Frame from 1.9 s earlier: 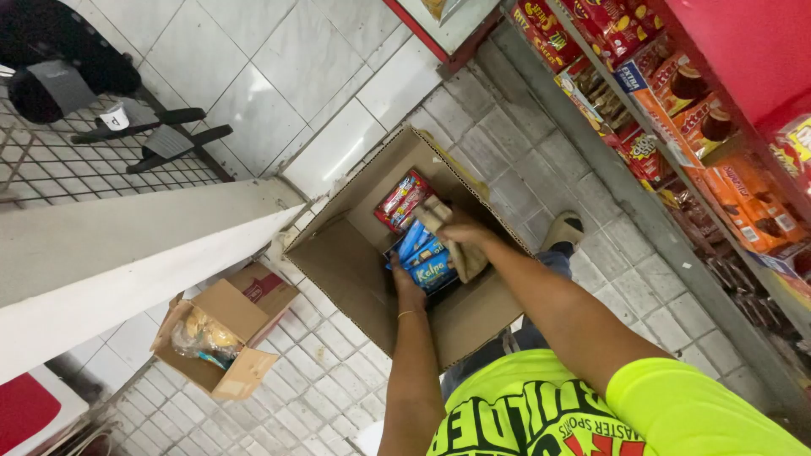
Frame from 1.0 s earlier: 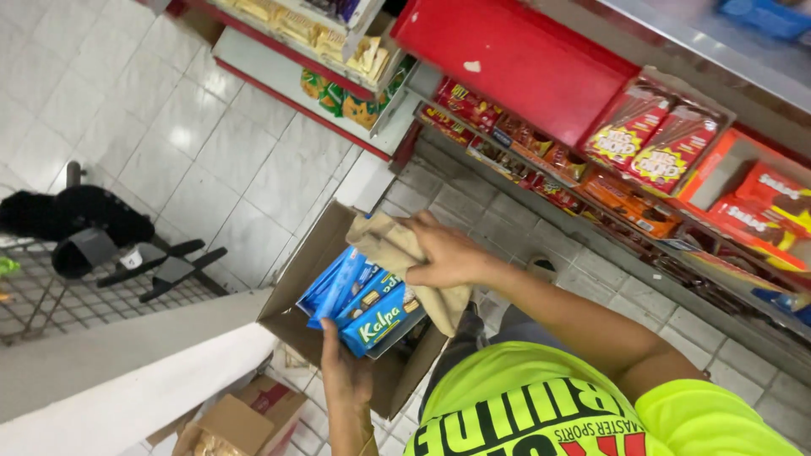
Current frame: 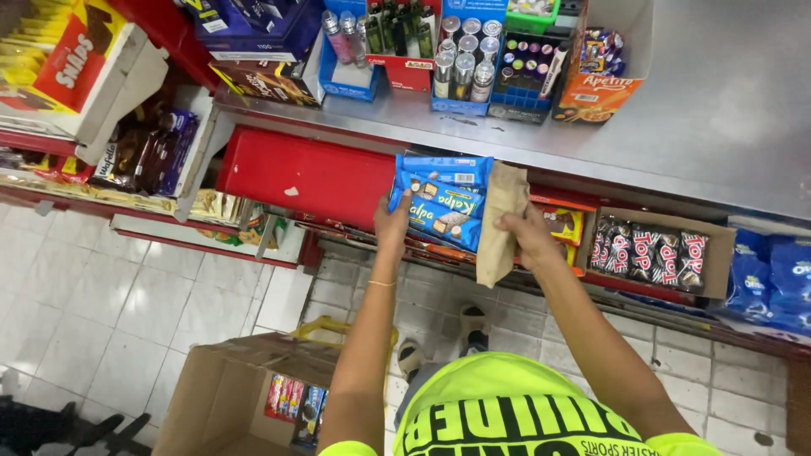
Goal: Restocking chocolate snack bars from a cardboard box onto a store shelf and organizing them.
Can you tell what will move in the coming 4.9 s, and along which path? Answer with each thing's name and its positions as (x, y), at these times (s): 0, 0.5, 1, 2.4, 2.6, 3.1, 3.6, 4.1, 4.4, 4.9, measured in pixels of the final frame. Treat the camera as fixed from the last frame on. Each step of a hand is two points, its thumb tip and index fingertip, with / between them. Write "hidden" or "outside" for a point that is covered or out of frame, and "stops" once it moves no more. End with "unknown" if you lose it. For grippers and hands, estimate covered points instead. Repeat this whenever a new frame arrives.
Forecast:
beige wiping cloth: (502, 222) (567, 207) (515, 210) (570, 207) (558, 200) (385, 140) (408, 123) (381, 101) (456, 144) (499, 188)
Kalpa wafer display box: (441, 203) (448, 166) stops
blue Kalpa wafer bar: hidden hidden hidden (438, 75) (407, 130) (393, 179) (353, 146) (357, 167) (373, 159) (374, 142)
left hand: (412, 190)/(395, 189) (362, 239)/(335, 229) (310, 340)/(294, 330) (437, 104)/(415, 97) (409, 130)/(409, 118) (358, 163)/(395, 161) (349, 151)/(362, 135) (366, 187)/(372, 141) (377, 180)/(377, 156) (433, 164)/(444, 144)
right hand: (497, 223)/(505, 201) (598, 186)/(552, 167) (539, 192)/(497, 179) (573, 190)/(555, 174) (561, 192)/(588, 156) (389, 180)/(378, 146) (394, 143)/(404, 110) (376, 130)/(377, 100) (440, 158)/(454, 127) (479, 197)/(499, 173)

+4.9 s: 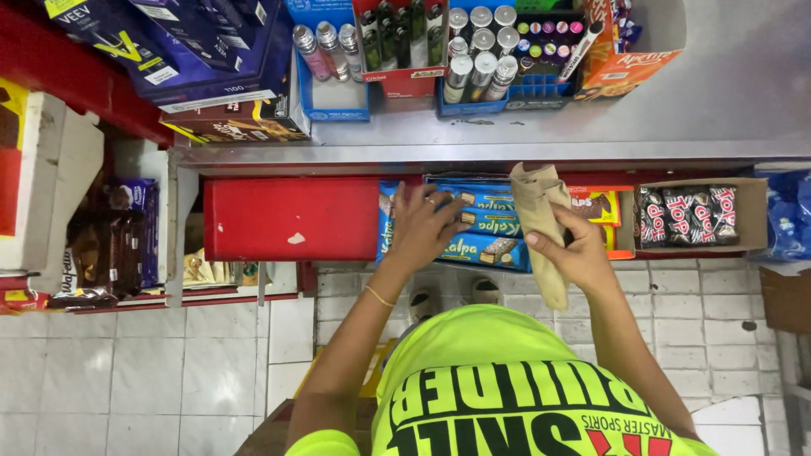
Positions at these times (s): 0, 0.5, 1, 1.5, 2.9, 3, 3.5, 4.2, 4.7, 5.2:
beige wiping cloth: (542, 228) (554, 232) (440, 246) (500, 220) (448, 250) (446, 232) (507, 215) (564, 237) (546, 230) (486, 210)
blue Kalpa wafer bar: hidden (488, 192) (435, 232) (354, 232) (346, 231) stops
blue Kalpa wafer bar: hidden hidden hidden hidden (446, 285) (440, 283) (353, 240) (364, 241) stops
left hand: (461, 225)/(465, 203) (479, 226)/(459, 211) (379, 233)/(430, 220) (371, 235)/(337, 217) (397, 239)/(445, 226) (439, 269)/(444, 253) (379, 236)/(352, 213) (470, 208)/(475, 188) (478, 221)/(472, 205) (465, 222)/(471, 215)
right hand: (526, 243)/(534, 214) (544, 232)/(549, 211) (453, 272)/(439, 250) (482, 233)/(484, 203) (458, 279)/(448, 253) (448, 261)/(442, 234) (489, 230)/(494, 199) (541, 245)/(552, 220) (529, 237)/(538, 210) (472, 209)/(478, 183)

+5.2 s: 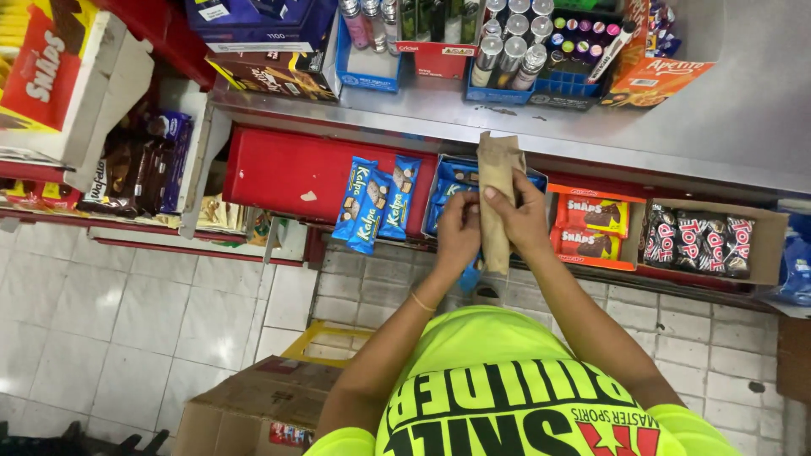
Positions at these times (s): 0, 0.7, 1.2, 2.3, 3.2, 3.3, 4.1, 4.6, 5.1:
beige wiping cloth: (498, 196) (510, 212) (437, 229) (524, 223) (552, 240) (553, 240) (560, 223) (493, 206) (480, 218)
blue Kalpa wafer bar: (471, 260) (460, 234) (436, 207) (386, 201) (389, 193) stops
blue Kalpa wafer bar: hidden hidden hidden hidden hidden hidden (471, 202) (469, 255) (448, 240)
left hand: (477, 206)/(483, 201) (446, 242)/(457, 230) (413, 238)/(426, 237) (388, 215)/(371, 208) (432, 204)/(436, 197) (471, 224)/(476, 201) (438, 173)/(487, 184) (459, 224)/(471, 227) (451, 262)/(433, 209)
right hand: (484, 193)/(495, 169) (499, 224)/(505, 198) (442, 258)/(434, 232) (513, 239)/(516, 208) (536, 249)/(544, 220) (536, 249)/(543, 222) (547, 234)/(561, 206) (490, 237)/(487, 210) (486, 254)/(478, 227)

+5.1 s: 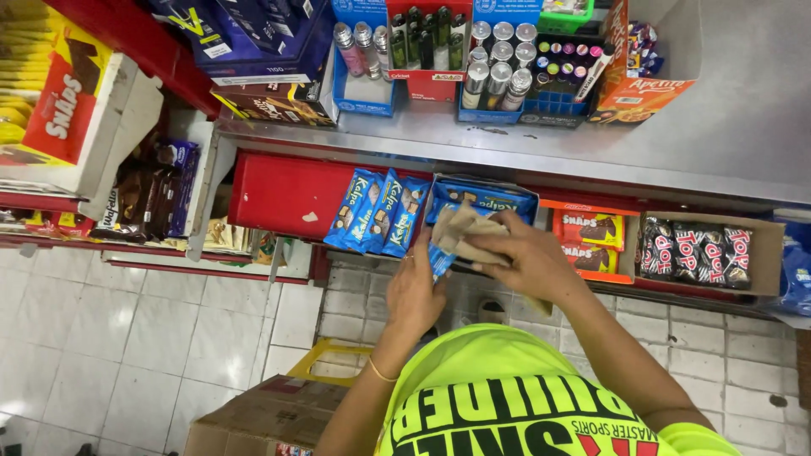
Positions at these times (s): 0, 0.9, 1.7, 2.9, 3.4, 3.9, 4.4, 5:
beige wiping cloth: (471, 236) (548, 245) (549, 243) (461, 244) (444, 262) (507, 229) (563, 243) (574, 252)
blue Kalpa wafer bar: hidden hidden (465, 220) (473, 213) (435, 242) (349, 227) (341, 211) (344, 207)
left hand: (445, 279)/(426, 227) (459, 216)/(465, 208) (480, 226)/(479, 208) (459, 267)/(407, 211) (424, 255)/(432, 247) (351, 230)/(338, 216) (336, 210)/(330, 200) (483, 207)/(488, 183)
right hand: (478, 271)/(470, 245) (533, 250)/(541, 224) (533, 251)/(542, 228) (469, 282)/(462, 254) (449, 293)/(443, 269) (490, 240)/(497, 211) (549, 252)/(562, 226) (558, 252)/(575, 229)

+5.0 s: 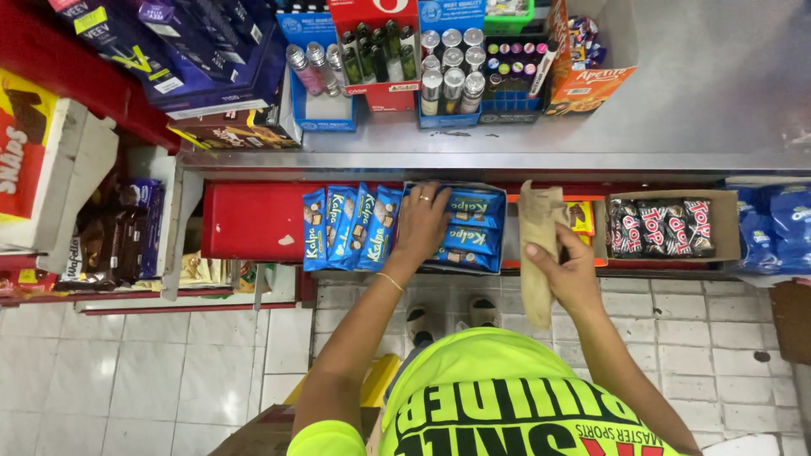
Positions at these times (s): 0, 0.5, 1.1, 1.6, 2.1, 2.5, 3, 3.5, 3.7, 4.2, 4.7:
beige wiping cloth: (539, 250) (539, 254) (507, 255) (520, 251) (459, 247) (458, 228) (446, 271) (519, 253) (522, 257) (524, 251) (446, 257)
blue Kalpa wafer bar: hidden hidden (462, 225) (443, 225) (448, 258) (427, 263) (324, 228) (310, 231) stops
blue Kalpa wafer bar: hidden hidden hidden hidden hidden hidden hidden hidden hidden (458, 209) (431, 234)
left hand: (449, 215)/(449, 192) (441, 219)/(446, 205) (461, 241)/(448, 216) (432, 213)/(450, 213) (420, 244)/(453, 243) (420, 262)/(414, 234) (332, 231)/(311, 216) (440, 235)/(437, 218) (446, 256)/(450, 231) (452, 229)/(449, 207) (392, 234)/(419, 229)
right hand: (523, 252)/(536, 227) (521, 256)/(530, 233) (497, 253)/(501, 228) (505, 258)/(511, 235) (460, 275)/(456, 249) (447, 245)/(448, 221) (452, 306)/(443, 280) (507, 250)/(516, 227) (510, 255)/(519, 231) (515, 246)/(523, 224) (458, 286)/(447, 265)

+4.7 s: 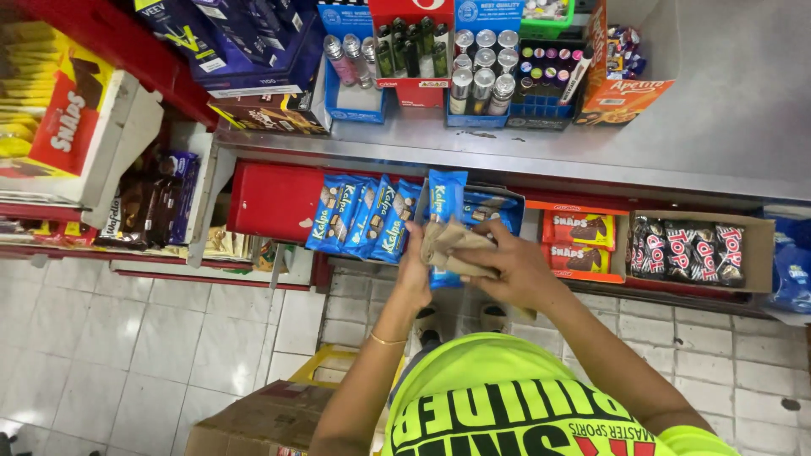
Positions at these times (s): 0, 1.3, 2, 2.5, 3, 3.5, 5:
beige wiping cloth: (456, 248) (419, 242) (452, 267) (541, 263) (538, 264) (534, 264) (476, 255)
blue Kalpa wafer bar: (445, 225) (402, 259) (358, 203) stops
blue Kalpa wafer bar: hidden hidden hidden hidden (481, 208) (474, 213) (456, 240)
left hand: (406, 220)/(435, 221) (392, 251)/(395, 235) (361, 211)/(347, 192) (453, 200)/(454, 198) (446, 187)/(433, 188) (440, 206)/(428, 212) (446, 274)/(426, 241)
right hand: (464, 279)/(456, 256) (413, 270)/(412, 240) (451, 292)/(443, 263) (534, 256)/(544, 236) (526, 264)/(535, 241) (524, 261)/(530, 238) (468, 235)/(477, 204)

